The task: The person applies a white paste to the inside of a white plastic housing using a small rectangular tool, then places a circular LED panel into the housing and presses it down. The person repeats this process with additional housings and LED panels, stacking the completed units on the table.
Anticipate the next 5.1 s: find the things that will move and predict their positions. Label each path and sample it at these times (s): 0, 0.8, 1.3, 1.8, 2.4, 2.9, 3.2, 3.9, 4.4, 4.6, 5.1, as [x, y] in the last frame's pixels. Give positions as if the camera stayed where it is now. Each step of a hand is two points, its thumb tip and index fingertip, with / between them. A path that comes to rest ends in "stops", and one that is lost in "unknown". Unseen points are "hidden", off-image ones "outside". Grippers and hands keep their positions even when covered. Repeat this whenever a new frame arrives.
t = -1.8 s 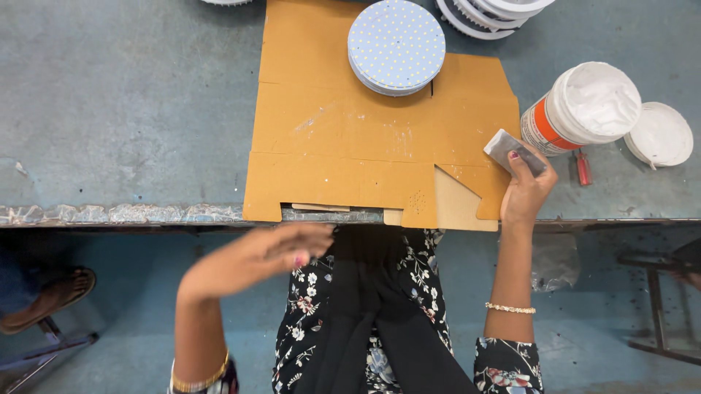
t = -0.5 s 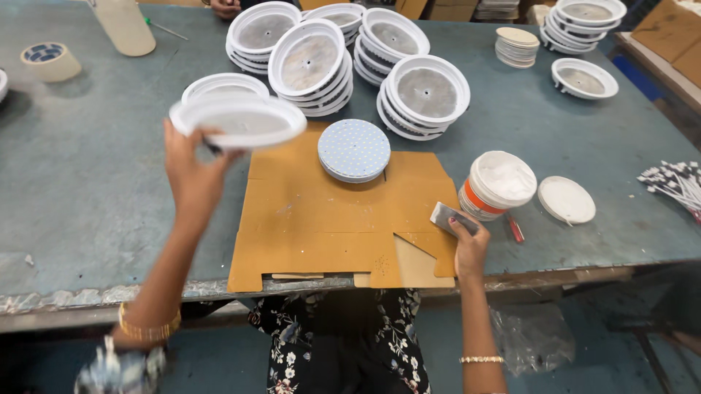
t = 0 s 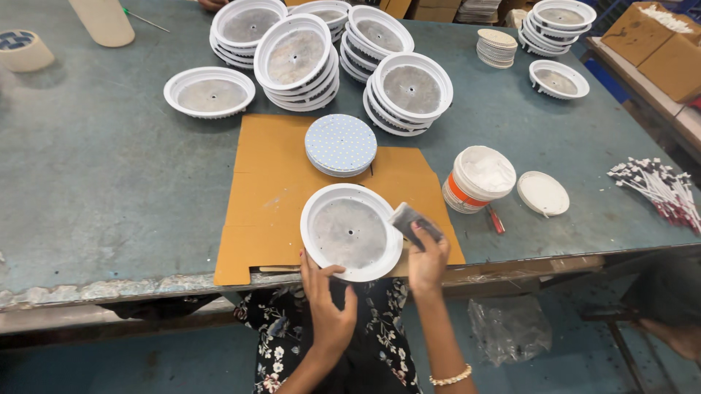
small rectangular metal scraper: [415, 225] [486, 150] [473, 167] [476, 160] [495, 151] [479, 149] [379, 190] [356, 221] [387, 201] [383, 192] [365, 214]
round white plastic housing: [350, 232] [345, 232] [341, 229] [343, 229] [344, 225] [343, 223] [343, 220] [343, 219] [356, 225] [360, 225] [367, 225]
left hand: [350, 289]/[342, 269] [310, 208]/[303, 214] [306, 207]/[298, 212] [306, 206]/[299, 210] [308, 202]/[300, 209] [307, 196]/[302, 209] [307, 191]/[298, 208] [306, 190]/[297, 207] [326, 197]/[323, 212] [337, 196]/[338, 195] [344, 190]/[347, 195]
right hand: [418, 229]/[421, 219] [494, 154]/[482, 152] [481, 170]/[470, 167] [486, 172]/[476, 150] [493, 156]/[503, 138] [481, 152]/[475, 141] [382, 198]/[373, 180] [371, 242]/[353, 225] [385, 195]/[389, 205] [379, 191]/[385, 204] [362, 220]/[353, 203]

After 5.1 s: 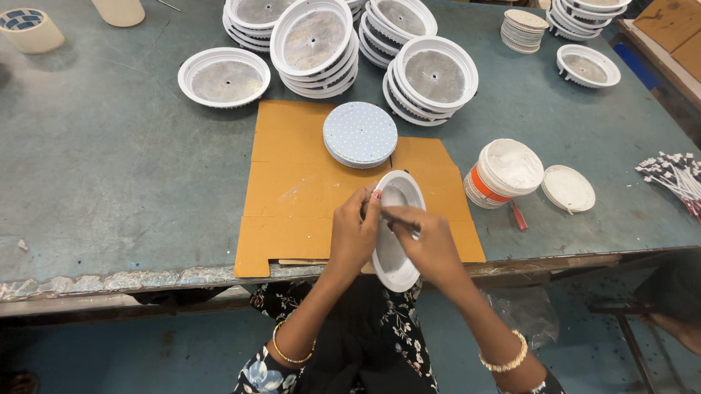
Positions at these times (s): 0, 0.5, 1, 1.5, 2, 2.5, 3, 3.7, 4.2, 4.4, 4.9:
small rectangular metal scraper: [396, 219] [403, 271] [415, 234] [407, 274] [412, 234] [407, 204] [419, 211] [410, 198] [403, 257] [406, 206] [415, 217]
left hand: [376, 194]/[377, 198] [365, 184]/[360, 203] [369, 186]/[365, 204] [380, 209]/[381, 208] [366, 204]/[367, 224] [365, 201]/[370, 207] [362, 209]/[367, 206] [366, 200]/[371, 200] [363, 191]/[362, 211] [367, 193]/[365, 212] [365, 192]/[369, 203]
right hand: [393, 225]/[384, 207] [421, 274]/[392, 266] [423, 244]/[410, 226] [402, 274]/[404, 270] [418, 241]/[404, 226] [409, 206]/[403, 191] [412, 213]/[418, 217] [404, 200]/[400, 190] [403, 259]/[387, 240] [405, 214]/[394, 198] [416, 227]/[406, 211]

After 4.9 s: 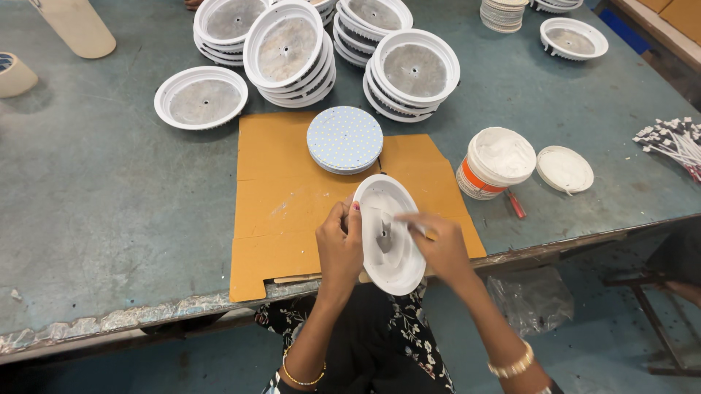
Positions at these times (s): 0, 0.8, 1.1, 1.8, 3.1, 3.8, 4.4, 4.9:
small rectangular metal scraper: [410, 223] [409, 233] [417, 252] [420, 229] [397, 221] [431, 214] [522, 144] [506, 144]
round white plastic housing: [388, 234] [389, 233] [387, 233] [385, 237] [378, 243] [370, 233] stops
left hand: [354, 205]/[360, 215] [355, 205]/[361, 202] [353, 210]/[357, 202] [351, 221]/[353, 207] [337, 227]/[341, 248] [345, 173]/[308, 155] [380, 153]/[351, 107] [381, 142]/[346, 95]
right hand: [412, 233]/[400, 217] [409, 236]/[399, 224] [416, 258]/[405, 245] [418, 231]/[412, 219] [407, 222]/[395, 207] [427, 214]/[423, 202] [522, 147]/[515, 129] [506, 152]/[499, 129]

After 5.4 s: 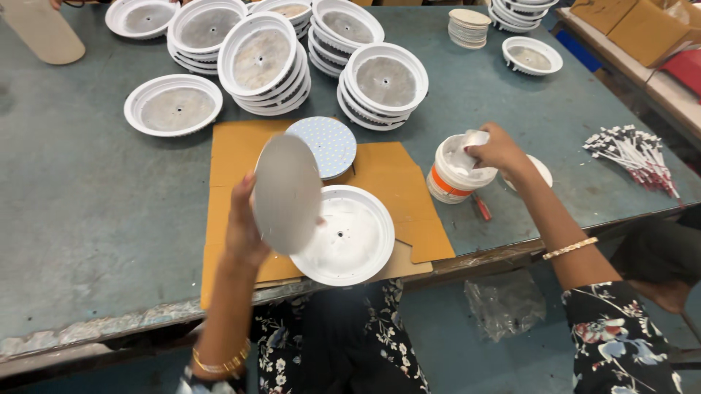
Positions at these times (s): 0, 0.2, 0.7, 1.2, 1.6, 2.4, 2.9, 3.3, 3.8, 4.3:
small rectangular metal scraper: [471, 147] [473, 147] [469, 150] [473, 152] [478, 143] [348, 227] [469, 142] [455, 158] [475, 145] [479, 149]
circular LED panel: [287, 195] [292, 244] [289, 262] [298, 262] [349, 244] [344, 231] [339, 235] [343, 239] stops
left hand: [247, 173]/[292, 160] [235, 234]/[276, 209] [233, 248]/[275, 224] [244, 245]/[287, 222] [300, 223]/[356, 203] [301, 223]/[338, 204] [295, 224]/[330, 204] [295, 226]/[330, 208] [298, 225]/[331, 207] [300, 221]/[338, 203]
right hand: [468, 150]/[475, 136] [472, 148]/[481, 134] [472, 148]/[474, 137] [476, 154]/[472, 142] [490, 141]/[482, 135] [362, 258]/[341, 229] [468, 142]/[460, 129] [462, 168]/[447, 150] [472, 146]/[479, 128] [477, 149]/[477, 135]

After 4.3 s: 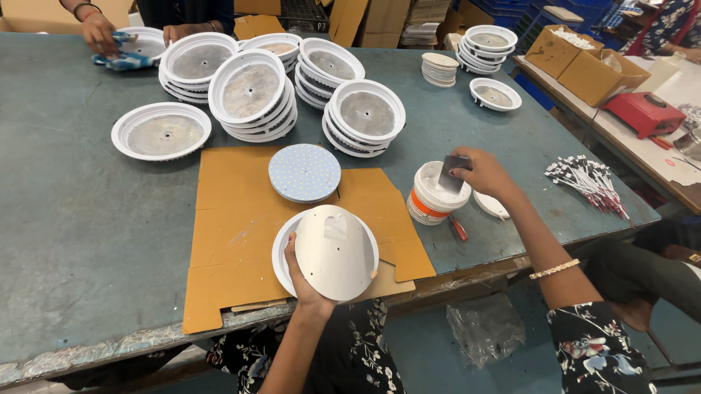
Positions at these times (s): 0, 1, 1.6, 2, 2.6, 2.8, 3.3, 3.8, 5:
small rectangular metal scraper: [453, 173] [433, 186] [353, 256] [362, 233] [361, 242] [351, 255] [373, 259] [377, 272] [374, 291]
left hand: [289, 239]/[325, 223] [287, 239]/[323, 221] [289, 255]/[315, 240] [316, 266]/[330, 231] [324, 251]/[340, 229] [320, 246]/[348, 246] [303, 242]/[339, 231] [295, 238]/[333, 227] [347, 264]/[337, 218]
right hand: [452, 173]/[452, 160] [441, 189]/[437, 177] [361, 266]/[354, 248] [358, 238]/[357, 217] [354, 250]/[346, 232] [349, 264]/[337, 245] [374, 263]/[359, 249] [381, 276]/[363, 259] [369, 292]/[362, 282]

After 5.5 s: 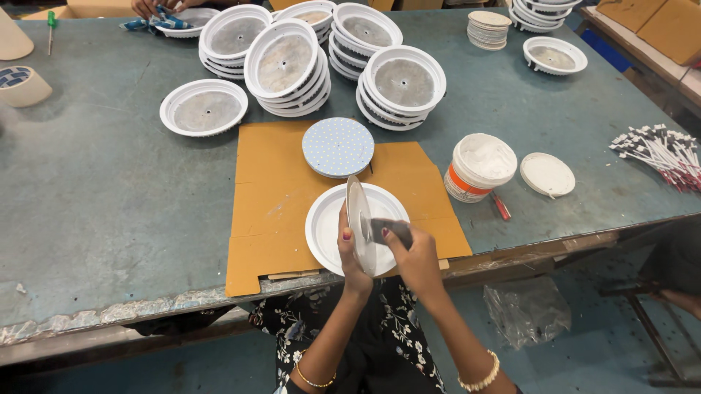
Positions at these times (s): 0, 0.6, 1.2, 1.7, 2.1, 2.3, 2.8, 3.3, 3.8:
small rectangular metal scraper: [389, 232] [376, 234] [384, 235] [373, 232] [406, 276] [418, 235] [401, 218] [447, 207] [450, 204]
left hand: [345, 230]/[354, 192] [335, 229]/[363, 215] [335, 225]/[367, 213] [334, 217]/[368, 206] [325, 208]/[366, 195] [324, 213]/[361, 195] [309, 218]/[335, 195] [395, 254]/[382, 202] [345, 220]/[316, 193]
right hand: [385, 232]/[382, 225] [377, 242]/[366, 225] [382, 237]/[370, 223] [378, 235]/[362, 218] [411, 276]/[388, 262] [413, 239]/[404, 226] [395, 219]/[396, 214] [447, 205]/[447, 203] [450, 201]/[454, 195]

